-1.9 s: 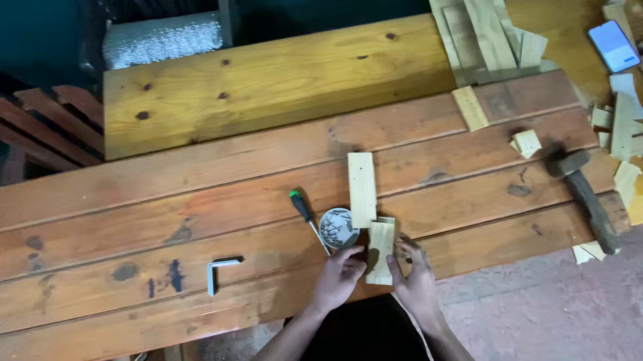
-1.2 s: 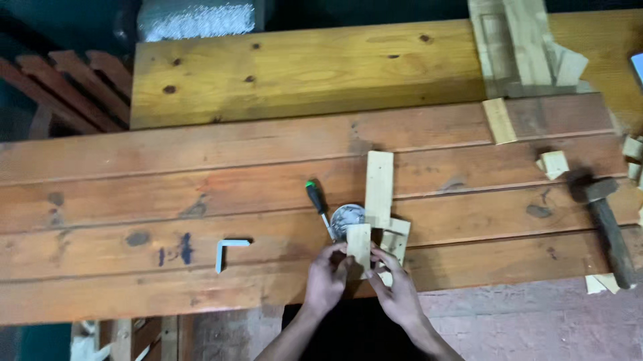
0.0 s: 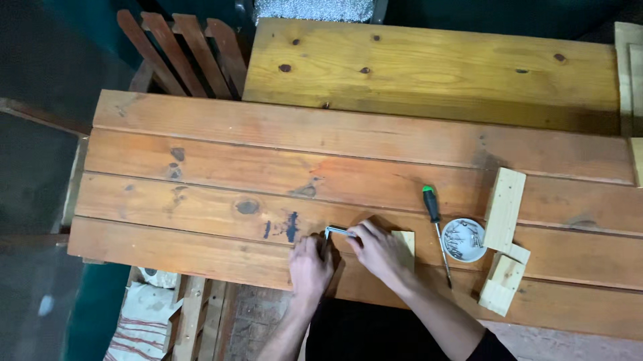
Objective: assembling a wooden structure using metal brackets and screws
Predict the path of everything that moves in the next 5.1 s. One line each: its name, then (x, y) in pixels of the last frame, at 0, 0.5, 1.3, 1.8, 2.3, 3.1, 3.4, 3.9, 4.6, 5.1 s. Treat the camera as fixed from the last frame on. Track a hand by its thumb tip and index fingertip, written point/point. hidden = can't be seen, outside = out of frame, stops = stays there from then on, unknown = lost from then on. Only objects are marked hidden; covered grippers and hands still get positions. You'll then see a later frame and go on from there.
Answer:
metal L-bracket: (332, 233) (354, 233) (410, 249) (411, 247) stops
left hand: (327, 244)/(320, 246) (345, 239)/(347, 233) (394, 249)/(397, 243) (413, 268)/(414, 254) (413, 271)/(413, 253) (412, 269)/(413, 250) (413, 269)/(414, 251) (417, 263)/(421, 253) (406, 258)/(411, 248) (409, 259)/(411, 253)
right hand: (347, 239)/(353, 233) (364, 243)/(365, 242) (421, 254)/(422, 238) (408, 236)/(406, 231) (408, 235)/(406, 229) (409, 233)/(408, 230) (410, 234)/(410, 230) (442, 256)/(443, 249) (450, 241)/(451, 239) (427, 260)/(430, 254)

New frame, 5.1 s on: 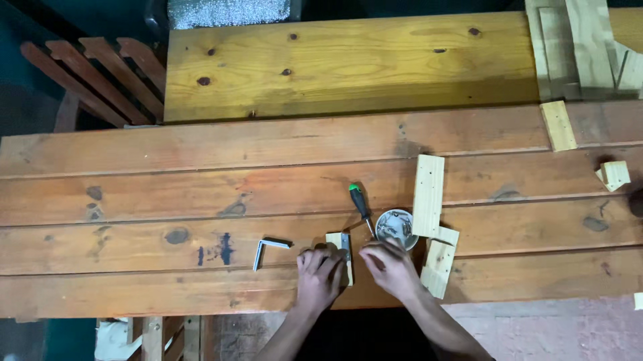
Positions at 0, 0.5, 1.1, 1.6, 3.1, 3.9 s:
green and black screwdriver: (365, 216) (365, 216) (365, 216) (367, 214) (374, 266) (367, 263)
right hand: (361, 258)/(362, 253) (349, 262)/(345, 258) (351, 263)/(344, 257) (380, 260)/(386, 256) (348, 263)/(348, 263) (345, 260)/(351, 262)

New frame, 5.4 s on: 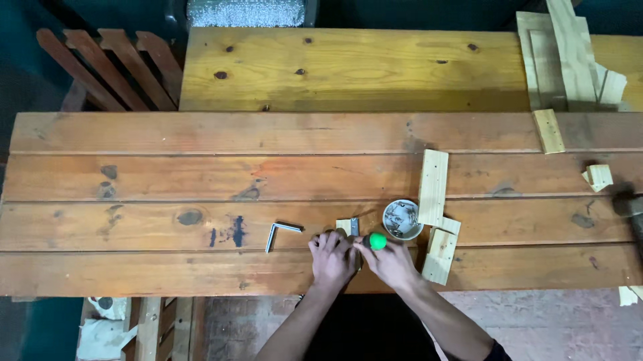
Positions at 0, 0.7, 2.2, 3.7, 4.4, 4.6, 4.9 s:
green and black screwdriver: (369, 241) (365, 211) (364, 213) (364, 213) (360, 215) (386, 202) (405, 229)
left hand: (356, 246)/(352, 248) (359, 249)/(355, 245) (353, 238)/(358, 231) (355, 236)/(356, 234) (357, 236)/(357, 237) stops
right hand: (357, 243)/(357, 241) (373, 253)/(375, 247) (379, 233)/(378, 219) (369, 236)/(358, 235) (372, 247)/(373, 248) (380, 240)/(380, 237) (374, 236)/(374, 232)

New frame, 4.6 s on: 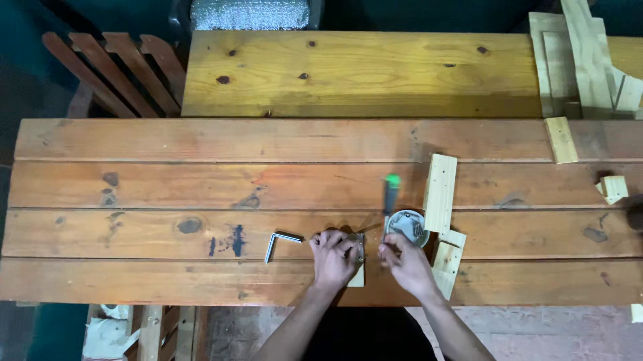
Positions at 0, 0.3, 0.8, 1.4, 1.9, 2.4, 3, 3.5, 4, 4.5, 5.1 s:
green and black screwdriver: (388, 211) (407, 241) (395, 248) (388, 253) (384, 248) (382, 251) (375, 246) (388, 250) (390, 248) (384, 265) (379, 262)
right hand: (381, 251)/(381, 247) (375, 248)/(375, 243) (372, 247)/(374, 247) (367, 248)/(367, 247) (362, 246)/(367, 243) (364, 248)/(365, 245) (359, 245)/(361, 243) (361, 243)/(367, 244) (360, 242)/(371, 246) (359, 248)/(358, 248) (359, 247)/(357, 243)

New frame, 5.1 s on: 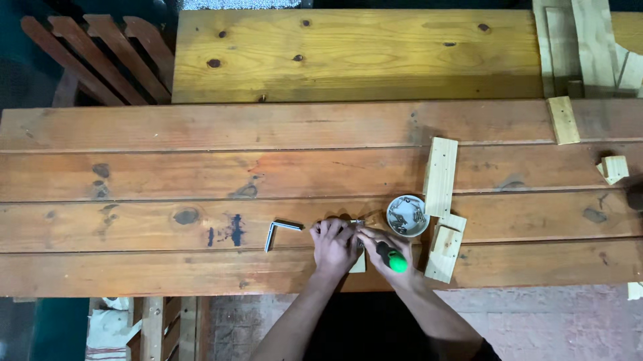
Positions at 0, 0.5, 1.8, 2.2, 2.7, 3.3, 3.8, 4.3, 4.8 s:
short wooden board: (356, 249) (357, 247) (351, 248) (348, 250) (347, 233) (352, 214) (359, 200) (389, 193) (406, 178)
metal L-bracket: (361, 235) (361, 235) (358, 237) (356, 242) (359, 238) (371, 225) (359, 229) (388, 221) (405, 209)
green and black screwdriver: (383, 249) (409, 255) (393, 263) stops
left hand: (358, 234)/(356, 234) (360, 232)/(358, 232) (359, 235)/(336, 228) (354, 239)/(339, 228) (353, 233)/(347, 212) (359, 233)/(359, 234) (353, 217)/(357, 210) (383, 210)/(386, 200) (398, 195)/(401, 185)
right hand: (360, 234)/(358, 230) (375, 241)/(377, 238) (360, 227)/(358, 222) (361, 231)/(356, 226) (369, 230)/(362, 217) (373, 227)/(377, 216) (380, 251)/(378, 240) (412, 216)/(452, 206) (446, 220)/(481, 205)

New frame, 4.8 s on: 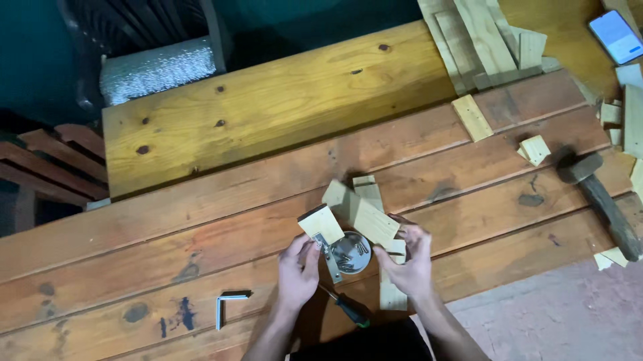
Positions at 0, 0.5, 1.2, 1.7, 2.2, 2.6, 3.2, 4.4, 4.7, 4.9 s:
short wooden board: (321, 226) (249, 249) (260, 258) (273, 253) (282, 245) (287, 258) stops
metal L-bracket: (328, 257) (266, 280) (265, 278) (269, 274) (274, 263) (278, 277) stops
long wooden board with holes: (361, 214) (298, 263) (287, 301) (284, 303) (280, 300) (283, 311) (286, 311) (285, 314) (293, 309) (294, 310)
left hand: (317, 245)/(319, 233) (249, 271)/(250, 260) (256, 270)/(259, 266) (267, 262)/(267, 259) (273, 307)/(270, 294) (297, 318)/(286, 307) (300, 317)/(286, 303) (282, 309)/(281, 295) (291, 306)/(282, 286) (291, 306)/(284, 285)
right hand: (377, 252)/(403, 230) (318, 240)/(321, 230) (285, 273)/(276, 255) (275, 271)/(272, 239) (276, 251)/(278, 246) (280, 263)/(277, 259) (282, 266)/(278, 262) stops

